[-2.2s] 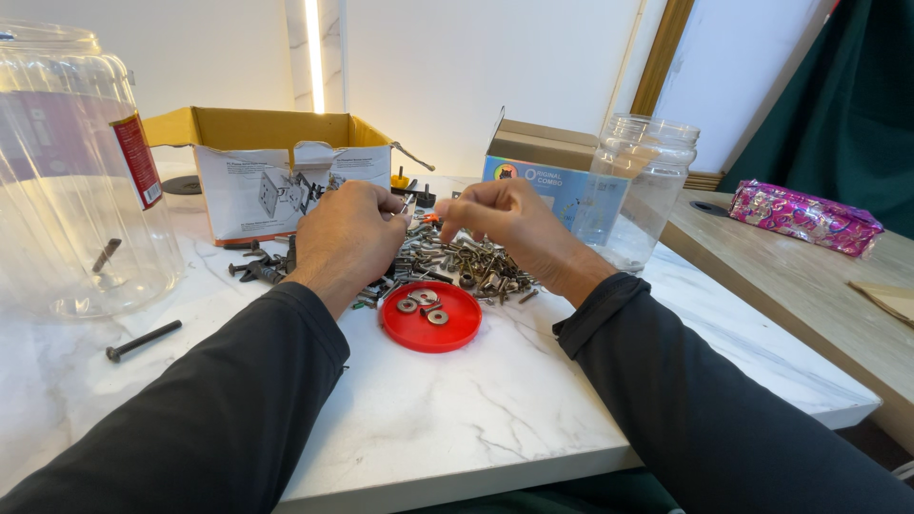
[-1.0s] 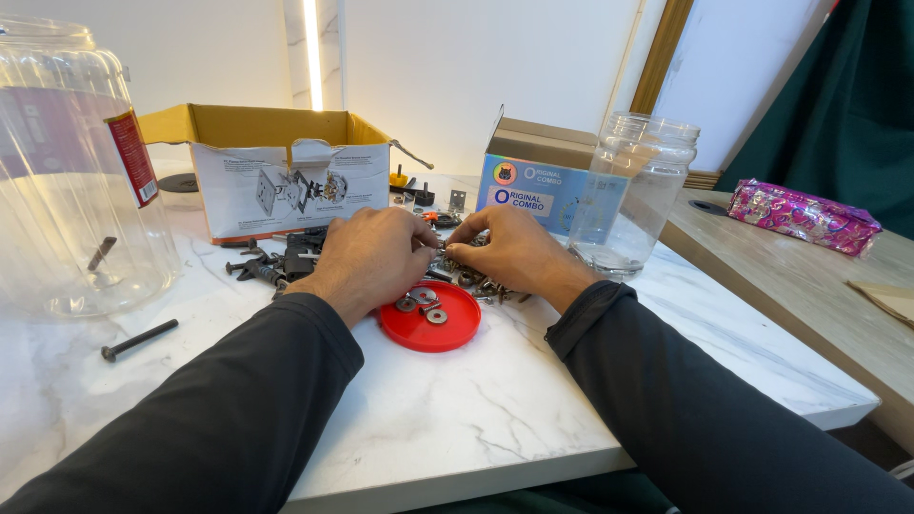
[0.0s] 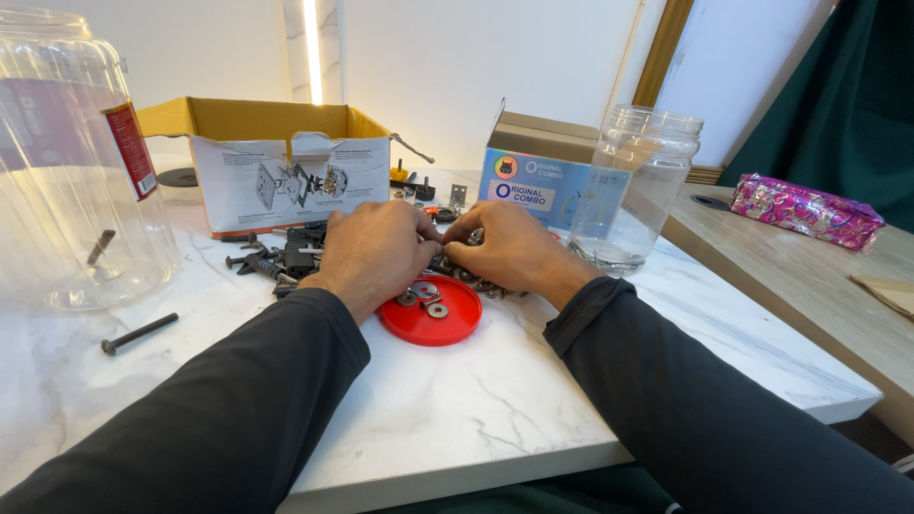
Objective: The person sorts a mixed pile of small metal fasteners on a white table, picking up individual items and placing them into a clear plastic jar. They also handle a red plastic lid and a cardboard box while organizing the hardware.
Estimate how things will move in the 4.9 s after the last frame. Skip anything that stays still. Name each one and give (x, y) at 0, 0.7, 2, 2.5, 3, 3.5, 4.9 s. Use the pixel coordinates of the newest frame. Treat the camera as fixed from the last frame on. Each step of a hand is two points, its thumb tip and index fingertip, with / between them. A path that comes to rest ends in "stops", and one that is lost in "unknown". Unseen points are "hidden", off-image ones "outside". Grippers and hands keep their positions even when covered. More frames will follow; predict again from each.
small metal screw: hidden hidden (444, 198) (444, 188) (445, 179) (635, 102) hidden
left hand: (433, 250)/(433, 244) (426, 247)/(426, 243) (448, 216)/(435, 200) (437, 200)/(436, 195) (441, 184)/(433, 187) (417, 186)/(400, 197) (442, 239)/(426, 225)
right hand: (451, 252)/(447, 241) (452, 252)/(444, 242) (450, 192)/(443, 190) (451, 193)/(447, 189) (457, 175)/(453, 179) (632, 92)/(644, 93) (448, 238)/(453, 232)

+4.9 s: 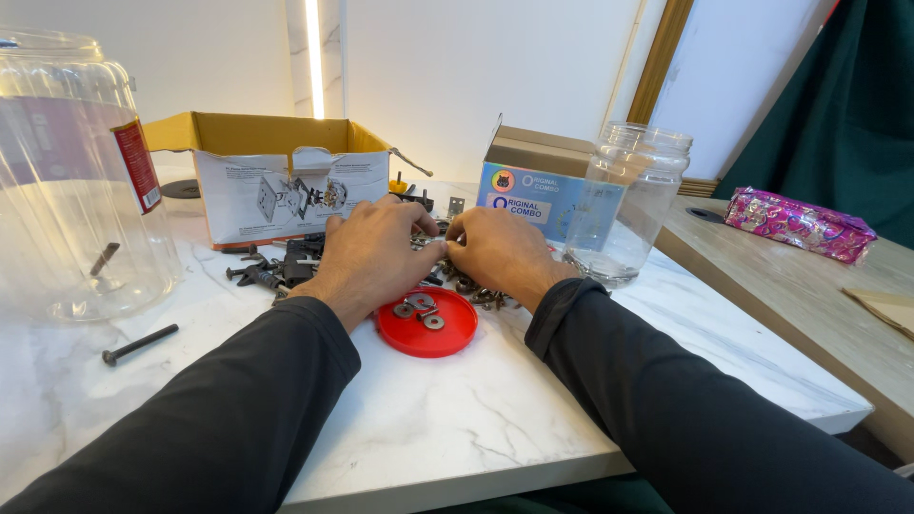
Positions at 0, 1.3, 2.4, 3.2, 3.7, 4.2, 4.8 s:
short dark screw: hidden hidden hidden hidden hidden (429, 224) (424, 198)
left hand: (443, 253)/(427, 238) (436, 251)/(429, 249) (438, 254)/(430, 250) (439, 254)/(429, 249) (436, 254)/(430, 248) (431, 236)/(424, 222) (424, 210)/(416, 220)
right hand: (449, 250)/(454, 244) (465, 248)/(462, 250) (449, 254)/(465, 252) (446, 250)/(458, 248) (444, 251)/(446, 246) (433, 225)/(432, 209) (430, 198)/(428, 202)

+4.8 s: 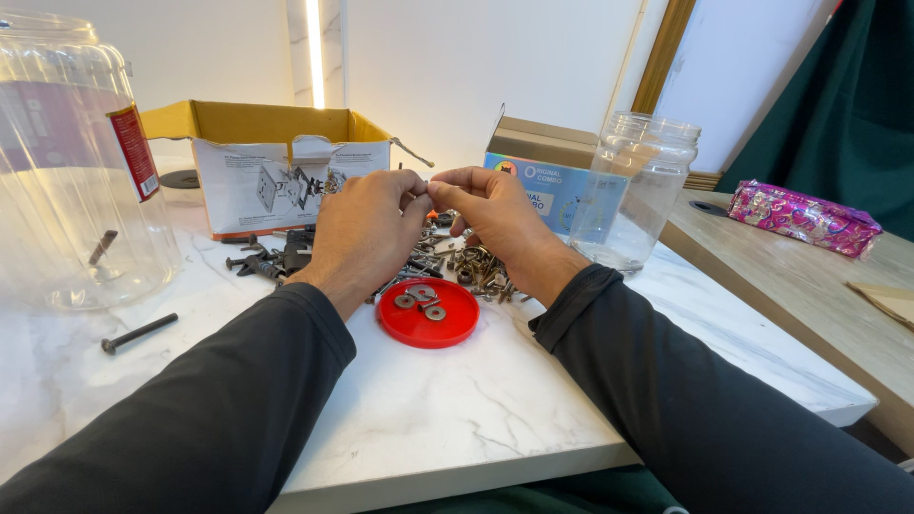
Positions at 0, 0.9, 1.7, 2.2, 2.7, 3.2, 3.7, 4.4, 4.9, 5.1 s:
short dark screw: (427, 187) (440, 182) (563, 130) (486, 195) (426, 287) hidden hidden hidden hidden hidden
left hand: (427, 199)/(419, 209) (432, 188)/(435, 191) (437, 200)/(429, 201) (448, 230)/(432, 225) (391, 232)/(405, 224) (411, 243)/(414, 238) (416, 251)/(420, 249) (421, 255)/(422, 251) (459, 252)/(434, 242) (492, 299)/(462, 239)
right hand: (433, 187)/(431, 191) (448, 183)/(445, 182) (567, 132)/(569, 122) (492, 206)/(488, 196) (441, 290)/(427, 283) (456, 241)/(445, 238) (445, 250)/(442, 235) (459, 249)/(444, 243) (451, 252)/(448, 242) (458, 251)/(454, 242)

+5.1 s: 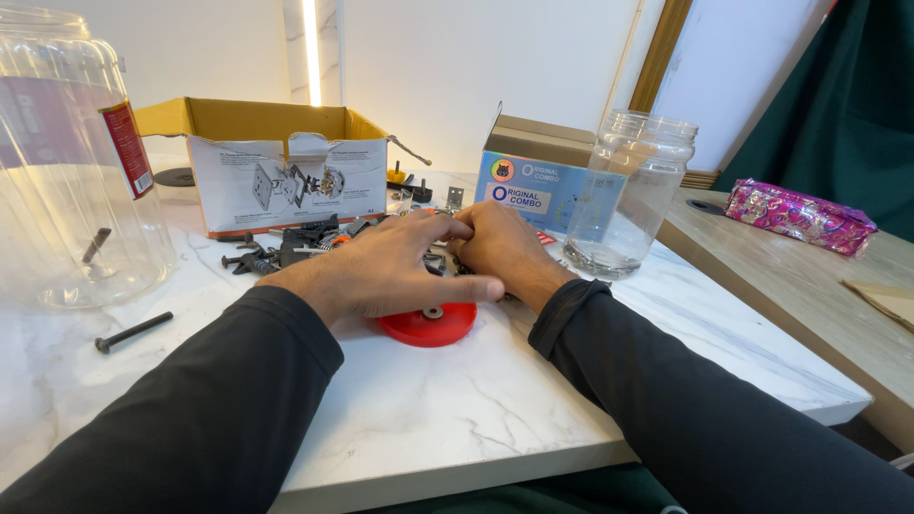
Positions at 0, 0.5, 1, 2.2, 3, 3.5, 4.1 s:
short silver screw: hidden hidden hidden (435, 188) (431, 236) (432, 301) (430, 311)
left hand: (490, 295)/(461, 236) (496, 322)/(455, 241) (501, 287)/(461, 218) (427, 191)/(423, 192) (407, 168)/(411, 166) (422, 193)/(410, 200) (426, 258)/(416, 251)
right hand: (457, 249)/(452, 239) (458, 243)/(450, 229) (465, 222)/(458, 200) (446, 187)/(444, 170) (435, 243)/(432, 225) (443, 298)/(430, 277) (460, 251)/(455, 244)

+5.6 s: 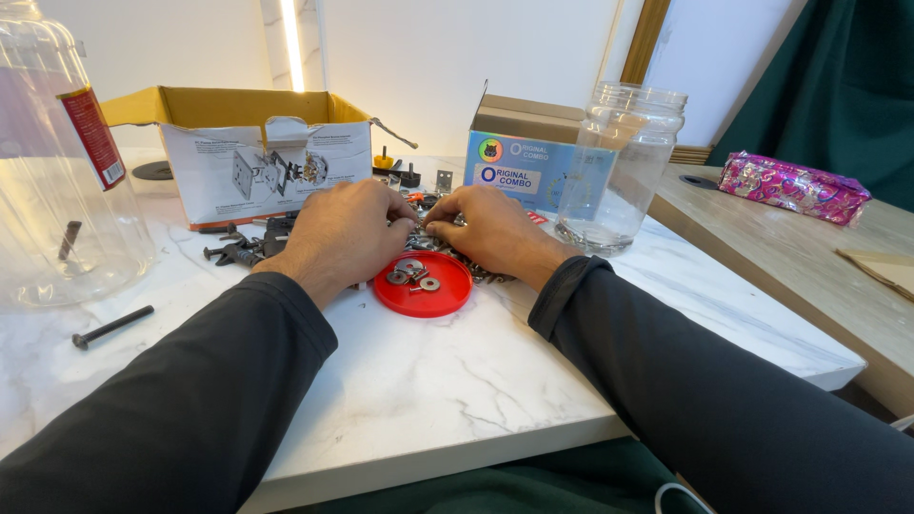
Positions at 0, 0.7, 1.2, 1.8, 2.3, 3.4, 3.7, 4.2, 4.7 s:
long thin silver screw: hidden hidden hidden hidden (415, 193) (416, 172) (418, 166) stops
left hand: (400, 230)/(404, 223) (391, 232)/(406, 220) (391, 231)/(407, 218) (398, 220)/(406, 207) (404, 200)/(406, 189) (404, 168)/(405, 167) (406, 161)/(409, 165) (396, 163)/(400, 156) (405, 170)/(408, 160)
right hand: (433, 232)/(430, 224) (425, 230)/(424, 219) (430, 224)/(419, 214) (435, 227)/(424, 221) (414, 204)/(416, 185) (424, 176)/(429, 161) (428, 172)/(423, 166) (428, 172)/(422, 164) (429, 165)/(424, 158)

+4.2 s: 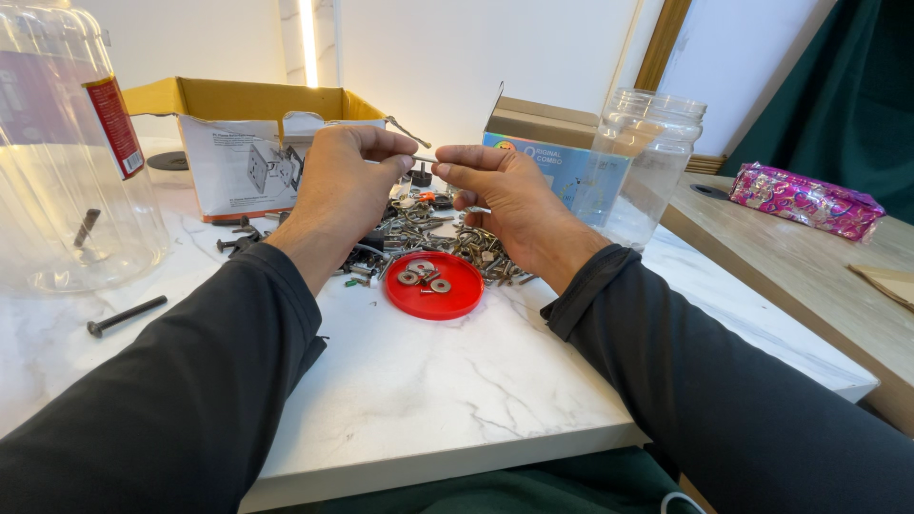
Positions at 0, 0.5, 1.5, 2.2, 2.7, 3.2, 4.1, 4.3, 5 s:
long thin silver screw: (426, 160) (429, 160) (529, 107) (682, 76) hidden hidden hidden hidden hidden
left hand: (409, 160)/(412, 153) (418, 168)/(421, 158) (414, 184)/(417, 183) (496, 249)/(458, 250) (495, 241)/(454, 244) (495, 235)/(452, 242) (502, 295)/(455, 250) (500, 291)/(457, 246) (494, 277)/(462, 247)
right hand: (441, 171)/(434, 162) (443, 163)/(437, 156) (518, 119)/(522, 113) (677, 86)/(677, 80) (660, 91)/(661, 95) (650, 96)/(660, 98) (450, 187)/(453, 165) (452, 195)/(453, 182) (474, 220)/(465, 208)

